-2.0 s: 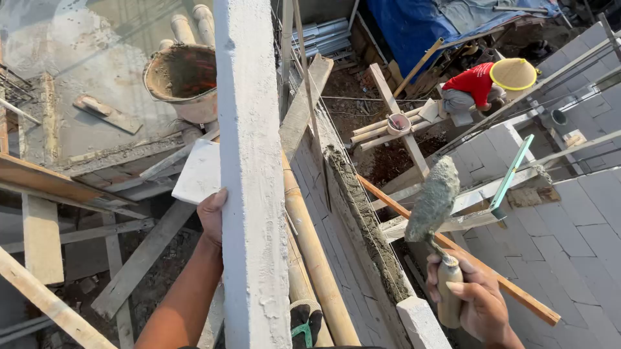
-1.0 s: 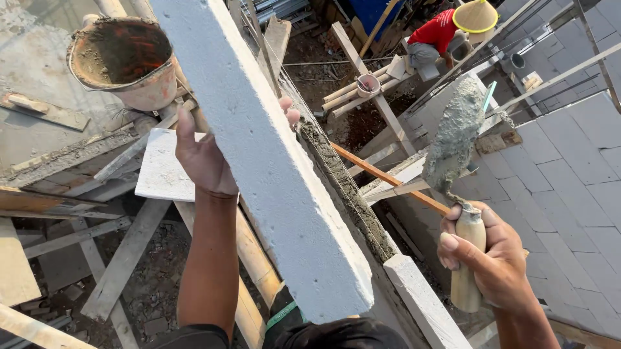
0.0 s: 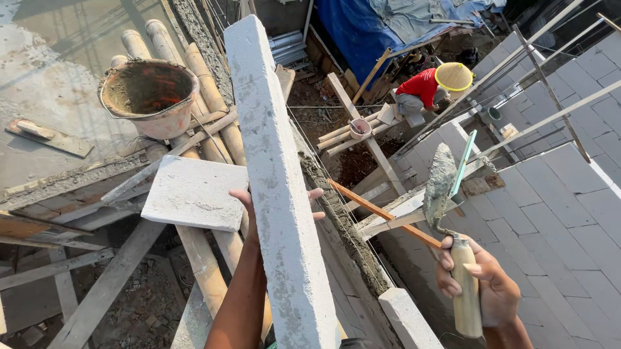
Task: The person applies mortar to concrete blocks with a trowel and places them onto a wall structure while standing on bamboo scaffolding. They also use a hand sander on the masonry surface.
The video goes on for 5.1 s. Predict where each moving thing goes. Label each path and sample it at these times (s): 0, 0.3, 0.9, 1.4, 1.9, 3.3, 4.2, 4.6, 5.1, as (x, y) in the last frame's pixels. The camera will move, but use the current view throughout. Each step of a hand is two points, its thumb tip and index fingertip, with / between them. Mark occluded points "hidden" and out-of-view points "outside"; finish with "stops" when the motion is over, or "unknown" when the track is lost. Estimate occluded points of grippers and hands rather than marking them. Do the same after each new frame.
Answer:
long white concrete block: (281, 189) (298, 180) (357, 209) (324, 194) (328, 202) (326, 214) (342, 216) (336, 210) (338, 213)
wooden-handled trowel: (448, 228) (443, 179) (412, 159) (441, 196) (385, 225) (377, 277) (446, 169) (463, 199) (428, 205)
left hand: (233, 193)/(292, 171) (272, 157)/(322, 172) (297, 238)/(326, 228) (280, 226)/(303, 211) (288, 235)/(306, 216) (294, 237)/(305, 220) (296, 253)/(311, 234) (288, 237)/(312, 229) (303, 245)/(306, 225)
right hand: (474, 266)/(446, 244) (453, 231)/(433, 195) (402, 169)/(420, 160) (423, 233)/(429, 216) (407, 233)/(401, 247) (404, 303)/(423, 305) (468, 186)/(484, 176) (474, 214)/(482, 211) (449, 201)/(458, 195)

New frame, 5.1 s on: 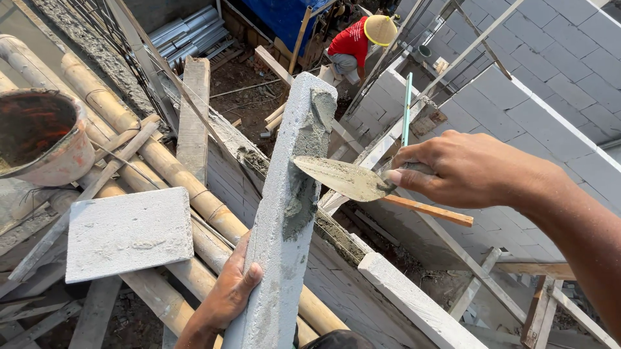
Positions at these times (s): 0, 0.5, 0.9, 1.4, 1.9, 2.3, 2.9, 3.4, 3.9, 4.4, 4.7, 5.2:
long white concrete block: (288, 213) (294, 199) (293, 200) (286, 192) (276, 190) (288, 191) (285, 190) (292, 185) (300, 185) (292, 176) (274, 157) (270, 169)
wooden-handled trowel: (374, 182) (412, 133) (403, 162) (362, 231) (357, 270) (363, 189) (392, 163) (404, 113) (432, 54) (398, 131) (375, 200) (357, 258)
left hand: (256, 266)/(261, 233) (241, 265)/(270, 228) (247, 261)/(272, 221) (248, 211)/(273, 186) (235, 189)/(277, 183) (245, 197)/(288, 189) (255, 211)/(272, 186) (260, 214)/(276, 187) (253, 222)/(285, 197) (247, 207)/(275, 185) (234, 184)/(264, 167) (227, 154)/(264, 148)
right hand: (391, 176)/(401, 162) (430, 128)/(421, 151) (416, 150)/(398, 164) (383, 228)/(392, 235) (387, 281)/(398, 266) (386, 203)/(398, 198) (418, 188)/(434, 181) (430, 136)/(448, 134) (463, 69)/(473, 65) (421, 122)/(426, 137) (391, 186)/(397, 204) (387, 252)/(392, 254)

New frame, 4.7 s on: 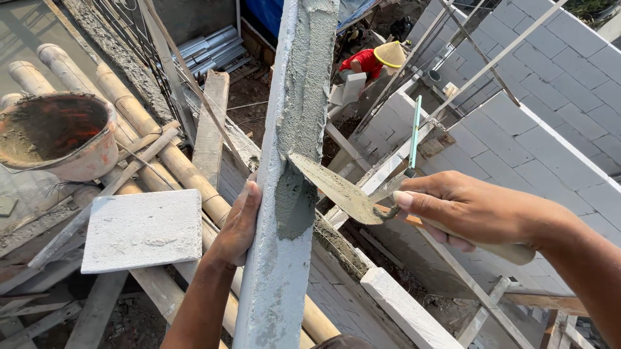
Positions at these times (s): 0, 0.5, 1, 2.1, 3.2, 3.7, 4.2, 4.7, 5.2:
long white concrete block: (288, 165) (284, 176) (286, 181) (302, 190) hidden hidden (568, 343) (578, 331) (546, 304)
wooden-handled trowel: (380, 208) (362, 262) (380, 251) (460, 274) outside outside outside outside outside
left hand: (252, 187)/(278, 174) (247, 159)/(280, 157) (251, 161)/(275, 154) (269, 157)/(314, 160) unknown
right hand: (396, 196)/(401, 215) (390, 257)/(395, 261) (422, 275)/(432, 264) (492, 299)/(497, 297) outside outside outside outside outside

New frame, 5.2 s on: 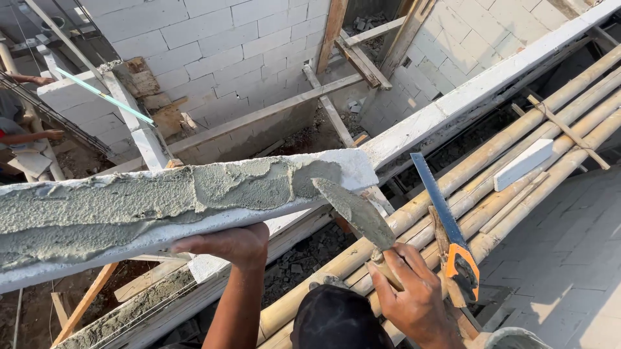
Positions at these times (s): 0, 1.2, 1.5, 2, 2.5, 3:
long white concrete block: (170, 208) (167, 227) (160, 227) (167, 217) (172, 214) (166, 213)
wooden-handled trowel: (374, 233) (379, 217) (380, 243) (402, 217) (364, 241) (392, 228)
left hand: (179, 248)/(171, 197) (213, 248)/(154, 246) (229, 216)/(140, 272) (188, 269)/(136, 207) (221, 237)/(137, 256) (233, 200)/(128, 270)
right hand: (370, 269)/(381, 242) (374, 261)/(386, 237) (379, 277)/(385, 248) (389, 255)/(400, 234) (364, 264)/(369, 240) (390, 252)/(397, 234)

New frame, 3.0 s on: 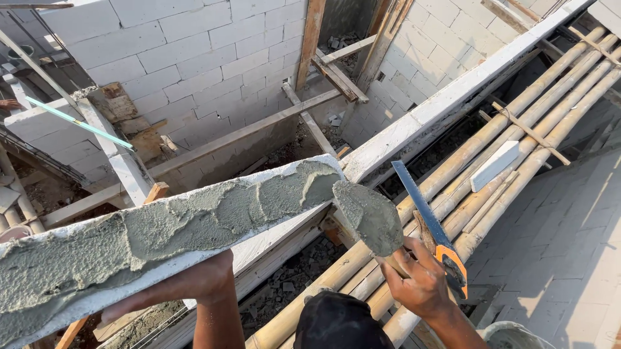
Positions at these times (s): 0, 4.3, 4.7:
long white concrete block: (155, 242) hidden (218, 196)
wooden-handled trowel: (380, 238) outside (486, 331)
right hand: (380, 261)/(385, 244) outside outside/(479, 346)

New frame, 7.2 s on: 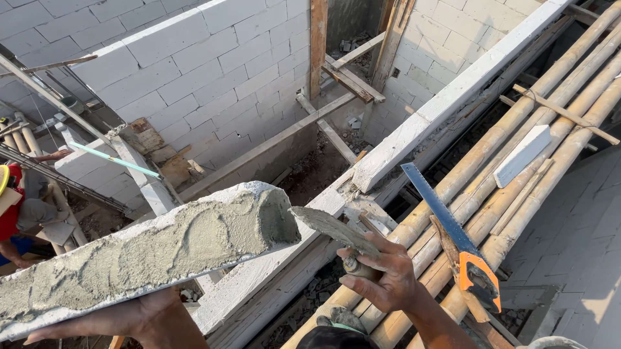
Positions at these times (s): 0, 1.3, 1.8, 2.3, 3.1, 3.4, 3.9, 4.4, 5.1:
long white concrete block: (136, 260) hidden (104, 242) outside outside outside outside outside outside

